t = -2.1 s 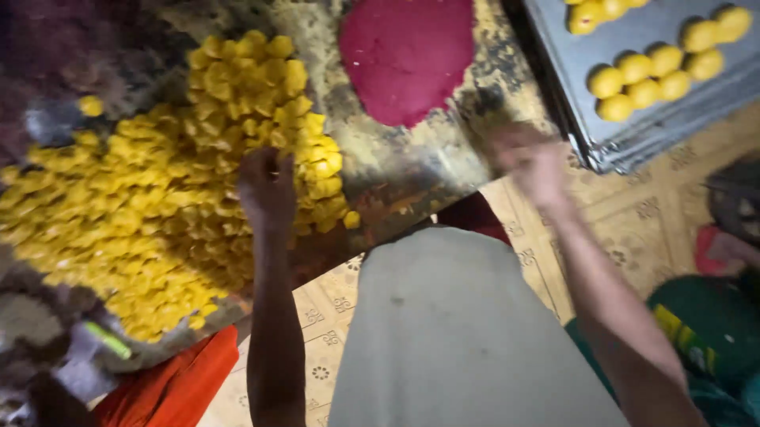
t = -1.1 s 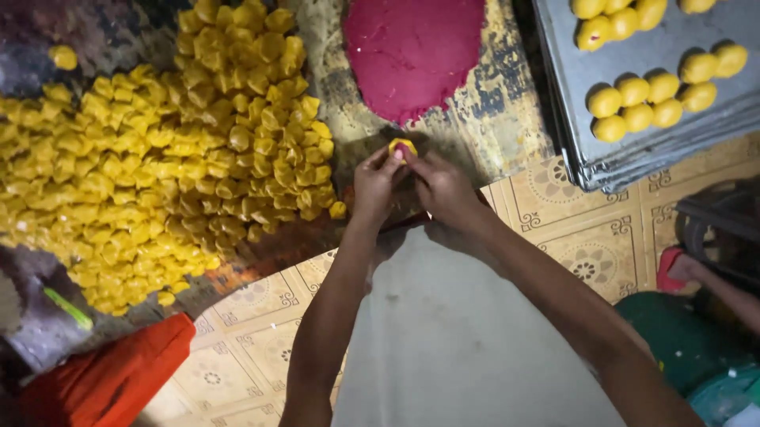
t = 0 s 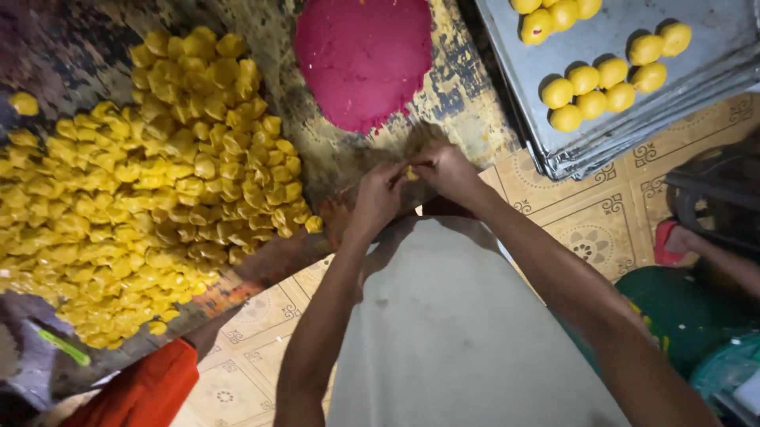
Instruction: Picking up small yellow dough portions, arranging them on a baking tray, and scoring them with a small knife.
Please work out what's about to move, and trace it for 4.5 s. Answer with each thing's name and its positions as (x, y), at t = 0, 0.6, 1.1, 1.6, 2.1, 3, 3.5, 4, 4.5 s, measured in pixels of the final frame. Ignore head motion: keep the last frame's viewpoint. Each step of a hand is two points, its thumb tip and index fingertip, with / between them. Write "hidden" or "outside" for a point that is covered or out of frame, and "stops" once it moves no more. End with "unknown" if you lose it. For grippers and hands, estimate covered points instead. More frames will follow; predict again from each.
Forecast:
yellow dough portion: (411, 173) (410, 174) (645, 87) (658, 79) (671, 70) stops
yellow dough portion: hidden hidden hidden hidden (286, 213) (378, 177) (384, 189) (410, 181) (406, 181)
left hand: (406, 176)/(408, 165) (394, 177)/(391, 146) (408, 181)/(411, 167) (313, 192)/(315, 182) (302, 216)/(285, 210) (378, 176)/(375, 166) (387, 186)/(380, 173) (406, 185)/(408, 175) (393, 183)/(384, 152)
right hand: (416, 172)/(414, 169) (411, 172)/(410, 157) (662, 100)/(658, 101) unknown

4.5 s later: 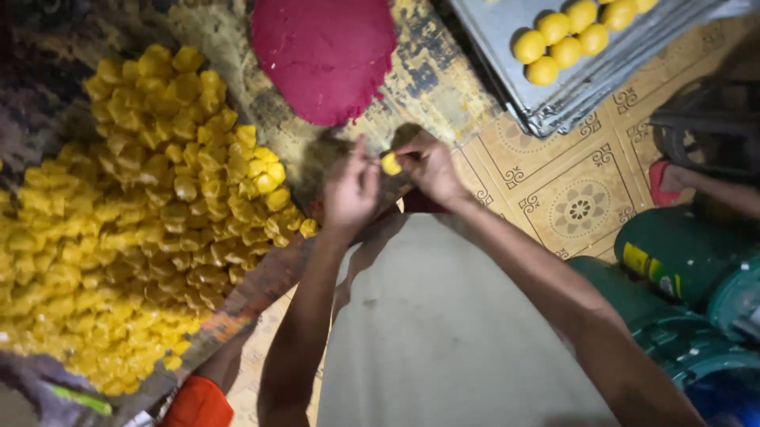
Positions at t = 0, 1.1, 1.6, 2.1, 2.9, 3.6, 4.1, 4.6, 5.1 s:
yellow dough portion: (391, 164) hidden outside stops
yellow dough portion: hidden hidden (361, 211) (364, 153) (379, 156) (382, 167) (384, 174) outside outside
left hand: (378, 168)/(363, 137) (245, 201)/(238, 188) (355, 226)/(345, 207) (362, 164)/(360, 158) (372, 165)/(366, 153) (402, 177)/(394, 154) (373, 153)/(373, 138) (514, 102)/(519, 84) (714, 11)/outside
right hand: (396, 163)/(394, 154) (558, 71)/(556, 61) (368, 111)/(364, 91) (371, 158)/(364, 153) (376, 170)/(362, 153) (401, 163)/(395, 158) (396, 173)/(393, 161) outside outside

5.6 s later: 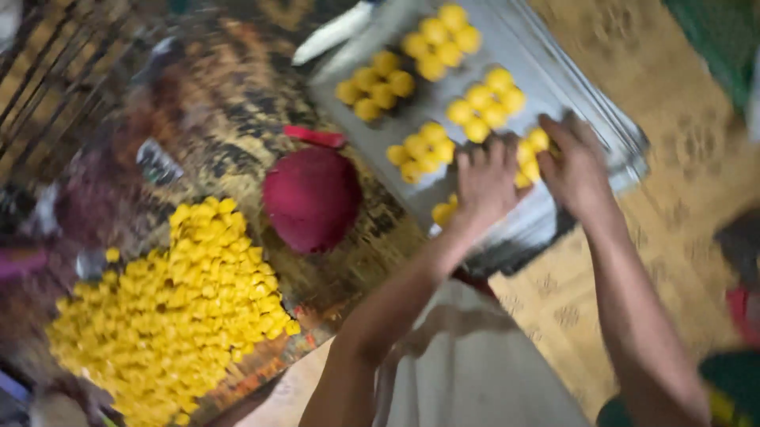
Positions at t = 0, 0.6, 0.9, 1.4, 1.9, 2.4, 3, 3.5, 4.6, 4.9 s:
metal baking tray: (463, 119) (463, 119) (463, 119) (456, 124) (473, 165) (453, 178) stops
small red-handled knife: (304, 134) (277, 133) (283, 116) (497, 231) (583, 255) (675, 156) (422, 220) (421, 217) (400, 205) (405, 210)
yellow dough portion: (535, 121) (509, 70) stops
left hand: (531, 187)/(511, 140) (312, 275)/(314, 264) (273, 273)/(274, 261) (295, 161)/(292, 160) (342, 216)/(352, 201) (436, 312)/(439, 289) (361, 212)/(341, 188) (357, 202)/(347, 181) (356, 212)/(345, 191) (356, 215)/(348, 195)
right hand: (541, 150)/(546, 118) (259, 168)/(250, 150) (248, 142)/(247, 128) (434, 265)/(444, 251) (553, 306)/(545, 298) (674, 240)/(660, 223) (391, 251)/(383, 219) (371, 231)/(359, 201) (360, 227)/(346, 198) (362, 230)/(350, 203)

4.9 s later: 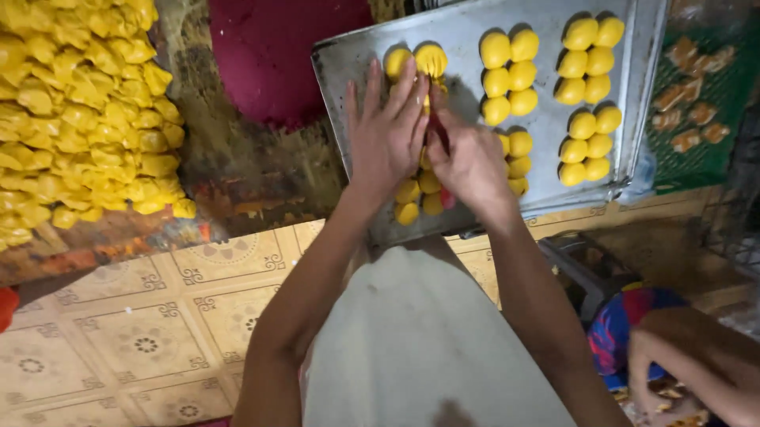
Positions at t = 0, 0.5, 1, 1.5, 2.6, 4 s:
small red-handled knife: (436, 128) (423, 141) (413, 115) (428, 191) (455, 239) (436, 238)
left hand: (425, 109)/(425, 74) (404, 97)/(401, 60) (400, 103)/(400, 70) (397, 119)/(398, 91) (437, 211)/(441, 184) (427, 219)/(424, 194)
right hand: (435, 133)/(435, 89) (417, 132)/(417, 86) (418, 124)/(416, 72) (427, 189)/(421, 149) (444, 243)/(443, 223) (432, 242)/(432, 207)

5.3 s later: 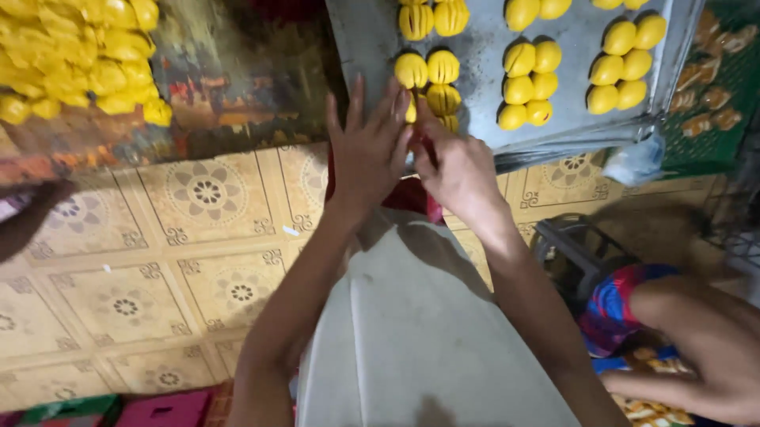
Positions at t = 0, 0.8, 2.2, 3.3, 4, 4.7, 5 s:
small red-handled knife: (425, 148) (430, 191) outside (612, 3) (590, 56) (587, 72) (555, 25)
left hand: (410, 122)/(410, 90) (411, 130)/(409, 98) outside outside outside outside outside
right hand: (419, 149)/(417, 103) (431, 195)/(426, 148) outside (606, 3)/outside (583, 46)/outside (579, 60)/outside (552, 13)/outside

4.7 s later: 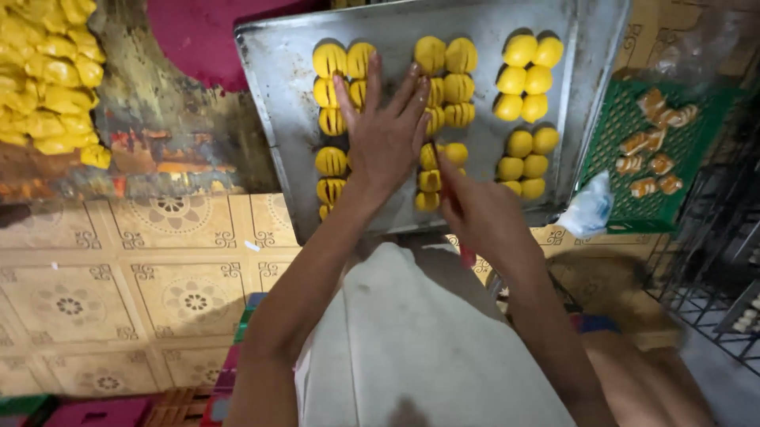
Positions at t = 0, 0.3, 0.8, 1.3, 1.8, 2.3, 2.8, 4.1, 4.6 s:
small red-handled knife: (451, 199) (434, 153) (487, 221) (474, 241) (470, 243) (472, 241) (464, 294) (446, 291) (438, 252)
left hand: (429, 107)/(427, 78) (423, 92)/(420, 64) (441, 157)/(441, 132) (466, 213)/(468, 183) (458, 200)/(462, 168) (455, 208)/(457, 181) (451, 217)/(453, 193) (431, 218)/(433, 197) (429, 212)/(429, 190)
right hand: (446, 189)/(440, 137) (433, 142)/(433, 94) (485, 224)/(490, 184) (469, 236)/(474, 196) (467, 239)/(466, 204) (467, 239)/(470, 201) (461, 279)/(461, 242) (440, 278)/(437, 241) (433, 244)/(433, 209)

